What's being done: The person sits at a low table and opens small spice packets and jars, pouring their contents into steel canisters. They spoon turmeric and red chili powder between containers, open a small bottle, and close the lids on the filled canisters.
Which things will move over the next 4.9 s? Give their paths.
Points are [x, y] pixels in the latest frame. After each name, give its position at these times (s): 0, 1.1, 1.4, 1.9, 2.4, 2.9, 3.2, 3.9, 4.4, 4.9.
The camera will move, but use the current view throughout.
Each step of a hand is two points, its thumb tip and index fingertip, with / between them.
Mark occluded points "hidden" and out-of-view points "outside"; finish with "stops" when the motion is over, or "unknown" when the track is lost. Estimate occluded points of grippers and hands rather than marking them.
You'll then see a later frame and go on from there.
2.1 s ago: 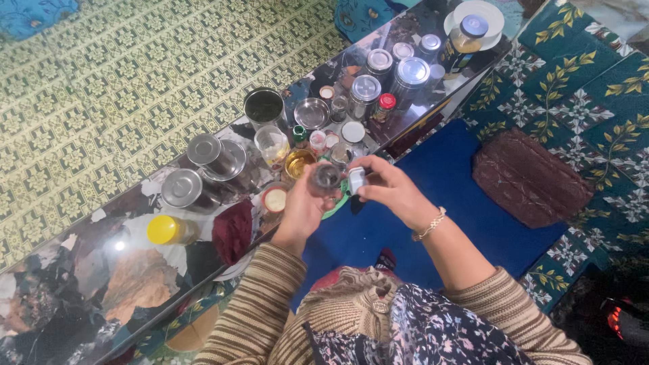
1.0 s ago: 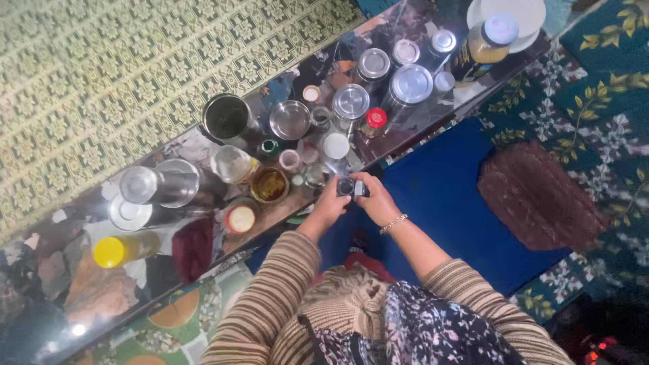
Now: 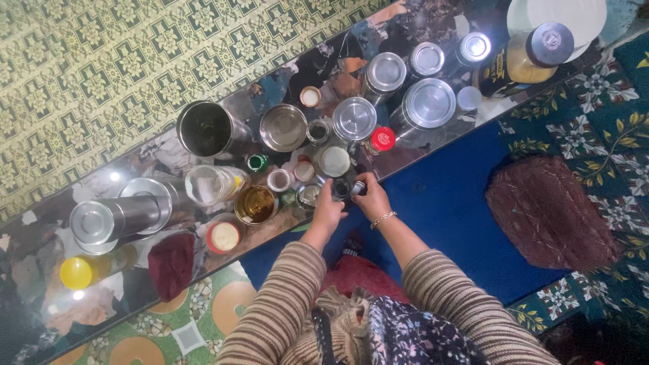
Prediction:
small glass jar with green label: [376, 145] [376, 145] [376, 145] [371, 149] [366, 181] [322, 250] [292, 246] [234, 291] [275, 231] [276, 236]
small red jar lid: [382, 139] [382, 139] [382, 139] [373, 144] [396, 186] [345, 282] [273, 350] [310, 331] [273, 360] [311, 280]
green plastic spice bag: hidden hidden hidden hidden hidden hidden hidden [231, 303] [268, 273] [284, 254]
left hand: [341, 204]/[330, 178] [331, 194]/[332, 178] [334, 188]/[334, 168] [331, 185]/[335, 173] [333, 175]/[339, 157] [297, 216]/[324, 210] [266, 224]/[296, 243] [212, 314]/[222, 237] [235, 203]/[270, 196] [239, 213]/[261, 196]
right hand: [352, 197]/[359, 180] [362, 187]/[367, 169] [375, 162]/[387, 134] [372, 152]/[378, 133] [373, 200]/[392, 162] [321, 273]/[343, 246] [248, 343]/[256, 302] [285, 326]/[287, 302] [256, 334]/[258, 325] [299, 276]/[302, 264]

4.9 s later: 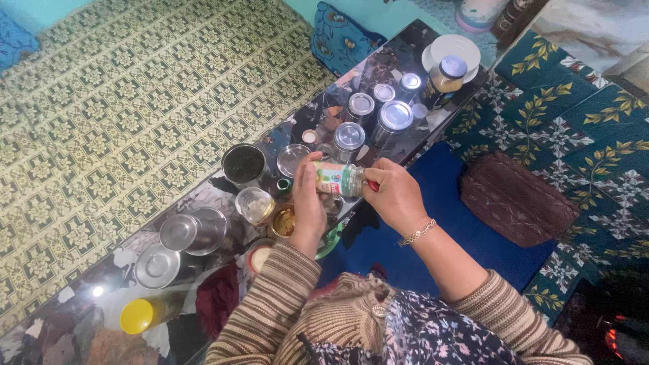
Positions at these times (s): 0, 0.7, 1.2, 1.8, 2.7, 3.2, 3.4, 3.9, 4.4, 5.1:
small glass jar with green label: [336, 179] [333, 181] [335, 182] [343, 182] [337, 186] [356, 184] [360, 183] [361, 186] [356, 185] [355, 184]
small red jar lid: [373, 185] [411, 168] [413, 188] [387, 194] hidden hidden hidden [428, 181] [404, 191] [399, 190]
green plastic spice bag: [347, 181] [359, 180] [368, 184] [368, 196] [427, 171] [430, 180] [422, 181] [400, 183] [385, 180] [376, 182]
left hand: [309, 164]/[318, 154] [307, 162]/[332, 160] [310, 165]/[333, 161] [315, 164]/[334, 162] [318, 165]/[346, 167] [330, 162]/[353, 165] [334, 167]/[356, 167] [336, 171]/[355, 170] [330, 170]/[348, 171] [330, 168]/[347, 169]
right hand: [363, 187]/[363, 179] [394, 164]/[392, 169] [407, 171]/[406, 176] [367, 196]/[371, 186] [450, 160]/[451, 161] [456, 165]/[450, 164] [444, 167]/[436, 168] [410, 173]/[422, 172] [383, 192]/[386, 170] [385, 185]/[384, 175]

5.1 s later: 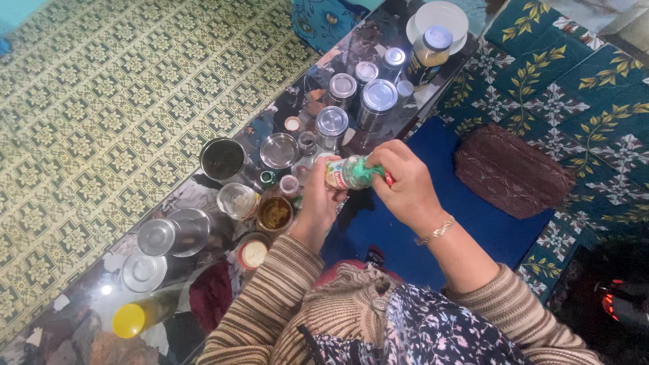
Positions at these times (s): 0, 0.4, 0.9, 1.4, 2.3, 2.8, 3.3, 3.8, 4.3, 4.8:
small glass jar with green label: [346, 173] [337, 169] [340, 170] [351, 179] [352, 186] [344, 187] [353, 181] [385, 145] [363, 144] [363, 147]
small red jar lid: [388, 179] [379, 190] [394, 190] [387, 210] [382, 214] [379, 211] [377, 182] hidden hidden hidden
green plastic spice bag: [364, 173] [357, 167] [360, 178] [368, 180] [359, 189] [352, 190] [360, 179] [391, 145] [362, 143] [363, 146]
left hand: [318, 159]/[337, 158] [310, 157]/[330, 156] [312, 156]/[332, 155] [322, 160]/[343, 158] [323, 166]/[341, 164] [316, 169]/[334, 168] [329, 172]/[344, 174] [364, 160]/[365, 161] [354, 150]/[356, 154] [355, 148]/[356, 150]
right hand: [374, 175]/[371, 165] [370, 192]/[362, 165] [380, 202]/[372, 171] [377, 215]/[378, 196] [377, 223]/[372, 202] [371, 220]/[358, 196] [359, 191]/[362, 162] [388, 156]/[392, 137] [363, 151]/[363, 135] [387, 155]/[382, 149]

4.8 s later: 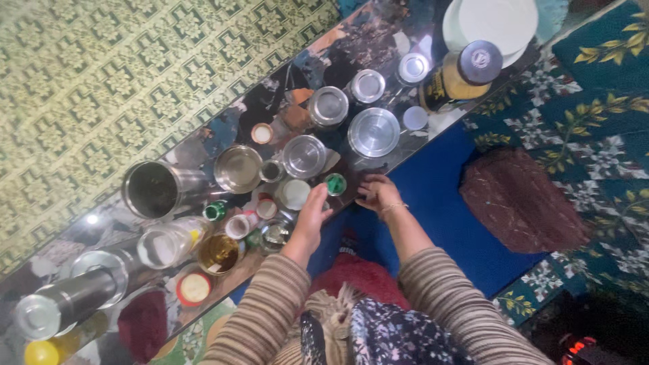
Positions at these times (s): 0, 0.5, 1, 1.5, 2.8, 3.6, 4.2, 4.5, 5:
steel canister of pale powder: [306, 162] [306, 162] [291, 162] [302, 164] [241, 264] [331, 299] [423, 271] [422, 237] [424, 230]
steel canister lid: [304, 155] [304, 155] [295, 156] [309, 161] [268, 326] outside outside outside [574, 323]
small steel spoon: hidden hidden hidden hidden hidden hidden [448, 306] [449, 258] [449, 277]
left hand: [322, 189]/[327, 183] [317, 192]/[322, 185] [275, 190]/[286, 183] [253, 192]/[267, 188] [191, 244]/[232, 213] [281, 271]/[329, 241] [360, 273]/[423, 256] [370, 225]/[442, 224] [372, 226]/[440, 217]
right hand: [368, 188]/[367, 175] [373, 185]/[374, 174] [295, 185]/[279, 139] [296, 190]/[291, 143] outside/[220, 326] outside outside outside/[641, 313] outside/[603, 263]

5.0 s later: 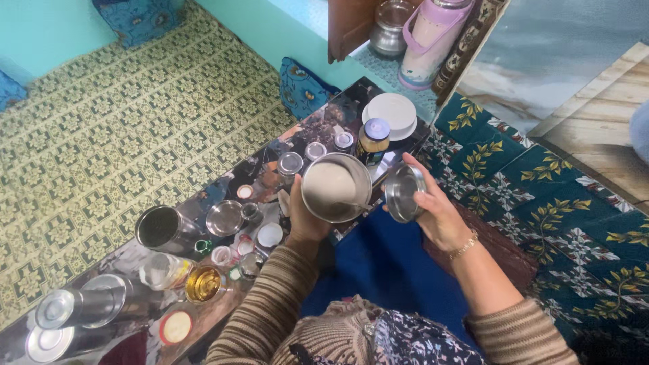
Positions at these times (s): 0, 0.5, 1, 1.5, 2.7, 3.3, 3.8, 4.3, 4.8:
steel canister of pale powder: [335, 189] [341, 201] [321, 193] [330, 203] [318, 352] outside [305, 331] [332, 297] [331, 281]
steel canister lid: [404, 193] hidden hidden hidden [326, 316] hidden hidden hidden hidden
small steel spoon: [350, 207] [354, 224] [326, 213] [318, 215] outside outside [322, 333] [344, 299] [340, 285]
left hand: [295, 174]/[332, 164] [306, 179]/[341, 176] [289, 165]/[321, 173] [301, 175]/[334, 181] [288, 307]/[317, 321] [258, 332]/[291, 348] [283, 310]/[309, 311] [314, 284]/[333, 286] [314, 271]/[332, 274]
right hand: [419, 196]/[405, 158] [359, 205]/[361, 158] [349, 220]/[355, 207] [341, 232]/[337, 221] outside outside outside [342, 334]/[339, 330] [340, 329]/[340, 323]

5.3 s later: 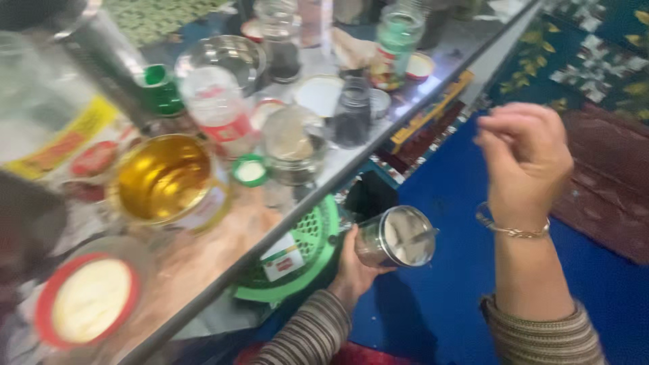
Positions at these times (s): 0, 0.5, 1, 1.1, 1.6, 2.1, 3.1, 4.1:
steel canister of pale powder: [396, 238] [374, 258] [364, 266] [360, 266] [375, 275] [377, 258] [391, 251] [428, 239]
small steel spoon: [416, 240] [405, 250] [393, 261] [390, 263] [408, 274] [409, 256] [405, 257] [464, 261]
left hand: [351, 227]/[382, 226] [326, 249]/[359, 244] [313, 250]/[348, 252] [311, 252]/[344, 252] [328, 254]/[360, 255] [329, 243]/[357, 243] [348, 223]/[387, 224] [387, 211]/[415, 212]
right hand: [489, 140]/[493, 136] [177, 151]/[155, 138] [277, 28]/[264, 9] [319, 9]/outside [323, 62]/[321, 48] [308, 95]/[308, 83] [457, 250]/[455, 231] [482, 272]/[476, 253]

